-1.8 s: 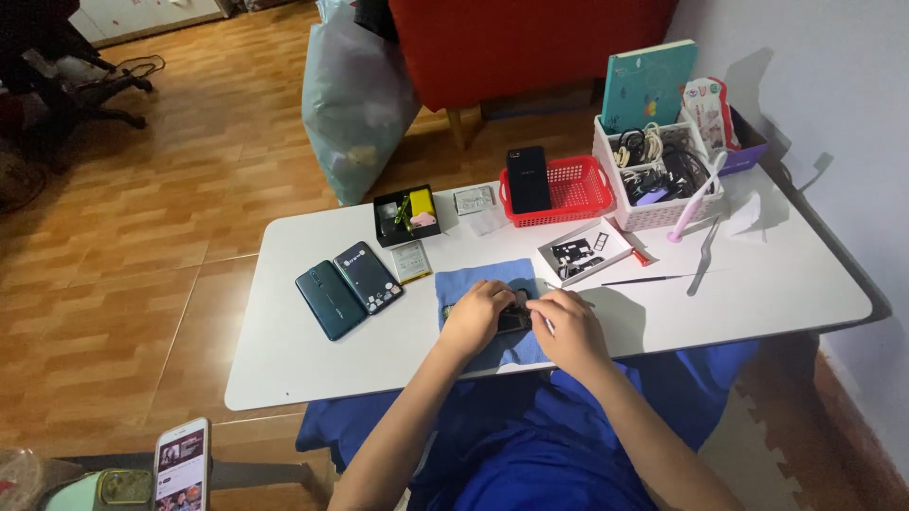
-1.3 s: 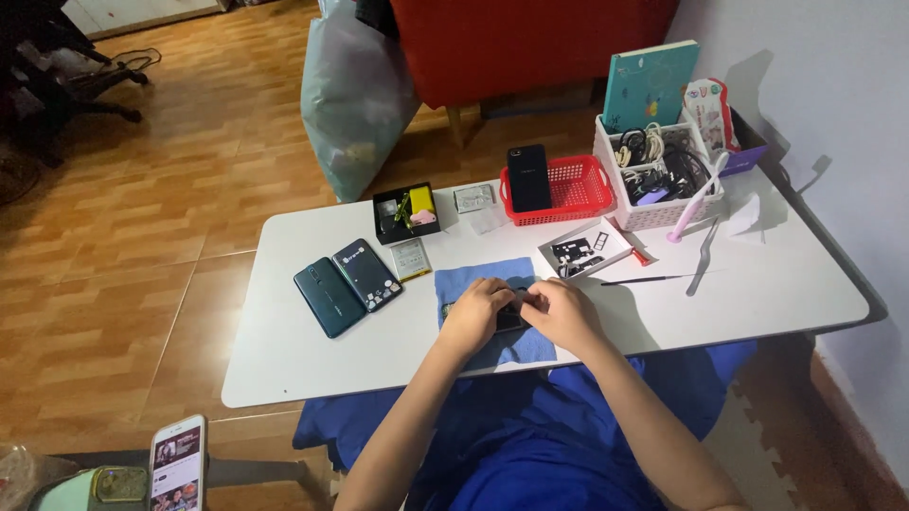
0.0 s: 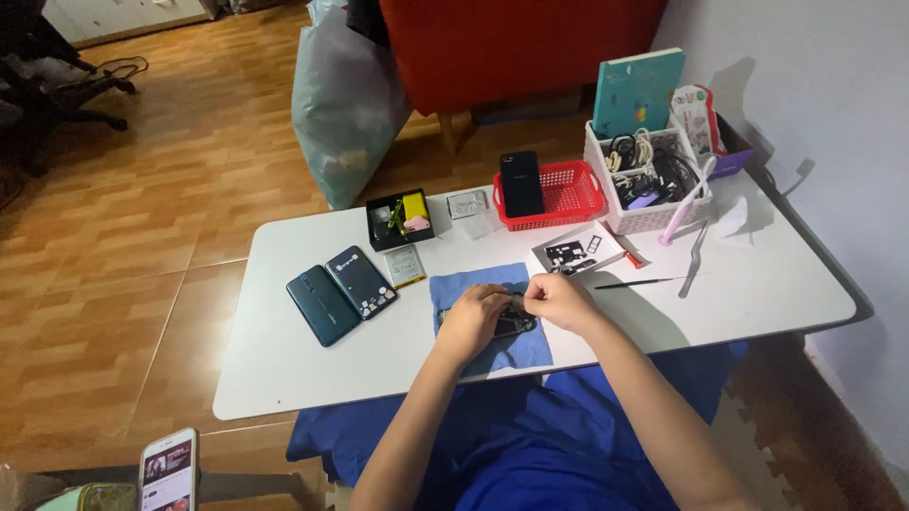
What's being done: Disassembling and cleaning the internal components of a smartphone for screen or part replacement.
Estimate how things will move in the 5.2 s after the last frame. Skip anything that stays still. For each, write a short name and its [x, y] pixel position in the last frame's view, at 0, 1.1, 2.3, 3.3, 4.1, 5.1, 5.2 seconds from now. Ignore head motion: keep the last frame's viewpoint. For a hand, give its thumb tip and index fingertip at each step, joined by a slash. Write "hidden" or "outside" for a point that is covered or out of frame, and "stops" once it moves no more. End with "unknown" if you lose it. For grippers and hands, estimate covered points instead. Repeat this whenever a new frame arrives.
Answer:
left hand: [501, 303]/[508, 300] [514, 321]/[514, 313] [515, 332]/[514, 328] [513, 338]/[513, 326] stops
right hand: [522, 306]/[526, 305] [532, 307]/[528, 307] [522, 315]/[529, 312] [535, 323]/[519, 329] [536, 315]/[517, 315] [534, 329]/[524, 328] [536, 329]/[525, 330]

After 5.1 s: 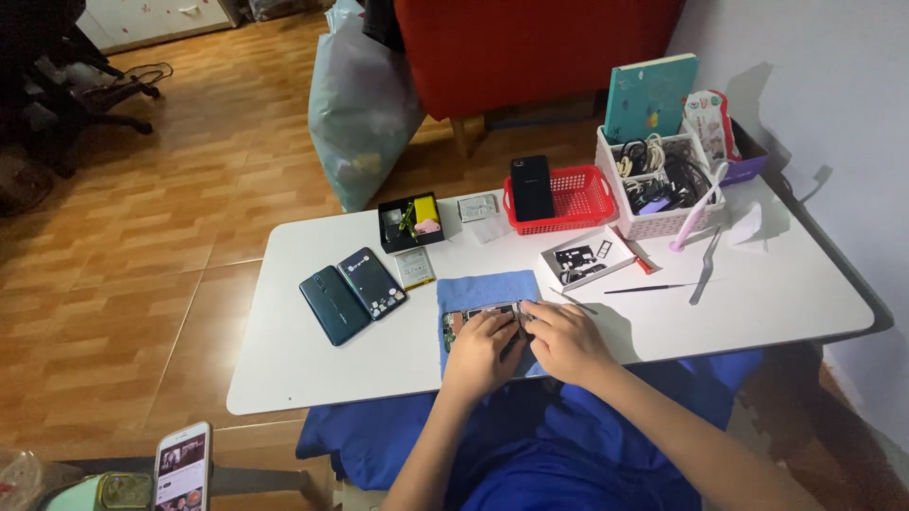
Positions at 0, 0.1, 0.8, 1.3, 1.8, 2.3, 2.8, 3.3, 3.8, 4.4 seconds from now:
left hand: [522, 342]/[518, 325] [521, 342]/[519, 325] [520, 342]/[519, 322] [522, 344]/[523, 322] [514, 342]/[517, 332] [521, 336]/[517, 331] [529, 324]/[516, 306] [521, 309]/[513, 294] [530, 324]/[515, 300] [532, 326]/[516, 303]
right hand: [538, 332]/[528, 331] [540, 333]/[530, 334] [544, 319]/[524, 315] [544, 317]/[524, 312] [543, 316]/[529, 312] [544, 316]/[531, 309] [549, 311]/[534, 307] stops

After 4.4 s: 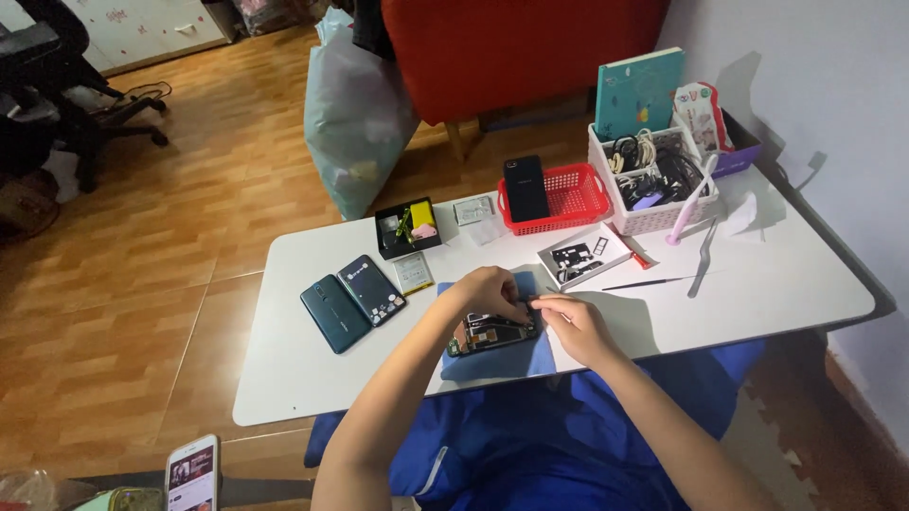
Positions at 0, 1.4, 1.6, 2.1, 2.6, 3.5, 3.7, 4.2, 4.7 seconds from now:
left hand: [529, 324]/[513, 302] [527, 321]/[518, 306] [519, 315]/[519, 301] [521, 317]/[513, 307] [529, 320]/[514, 305] [474, 356]/[454, 319] [468, 356]/[451, 312] [478, 355]/[453, 299] [498, 357]/[494, 324]
right hand: [546, 309]/[531, 305] [540, 306]/[533, 301] [544, 308]/[532, 311] [546, 309]/[531, 303] [545, 309]/[533, 303] [542, 312]/[528, 307] [543, 313]/[529, 308] [526, 333]/[508, 317] [514, 345]/[501, 326]

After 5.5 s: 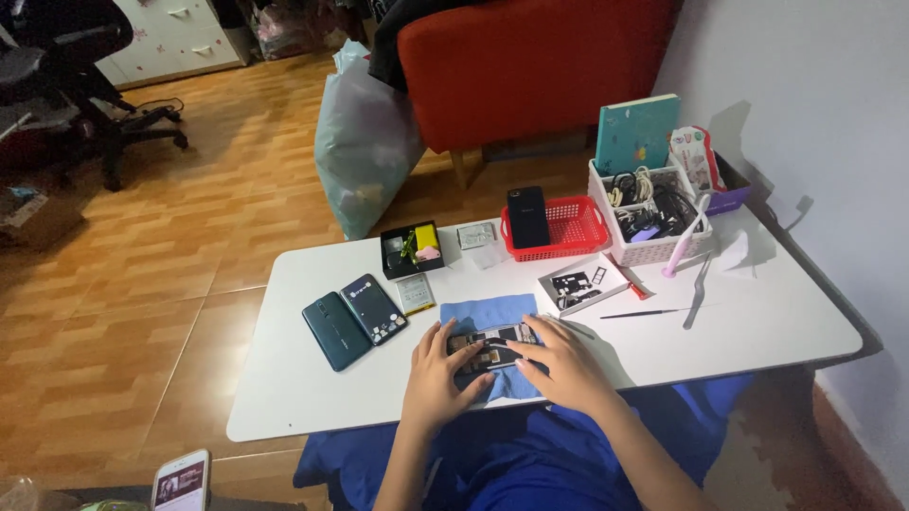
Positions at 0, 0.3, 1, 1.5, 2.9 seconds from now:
shallow white box of phone parts: [584, 284] [584, 284] [578, 290] [572, 297] [569, 296]
right hand: [520, 361]/[507, 344] [548, 338]/[539, 324] [562, 310]/[565, 313] [553, 314]/[569, 323] [545, 314]/[556, 322]

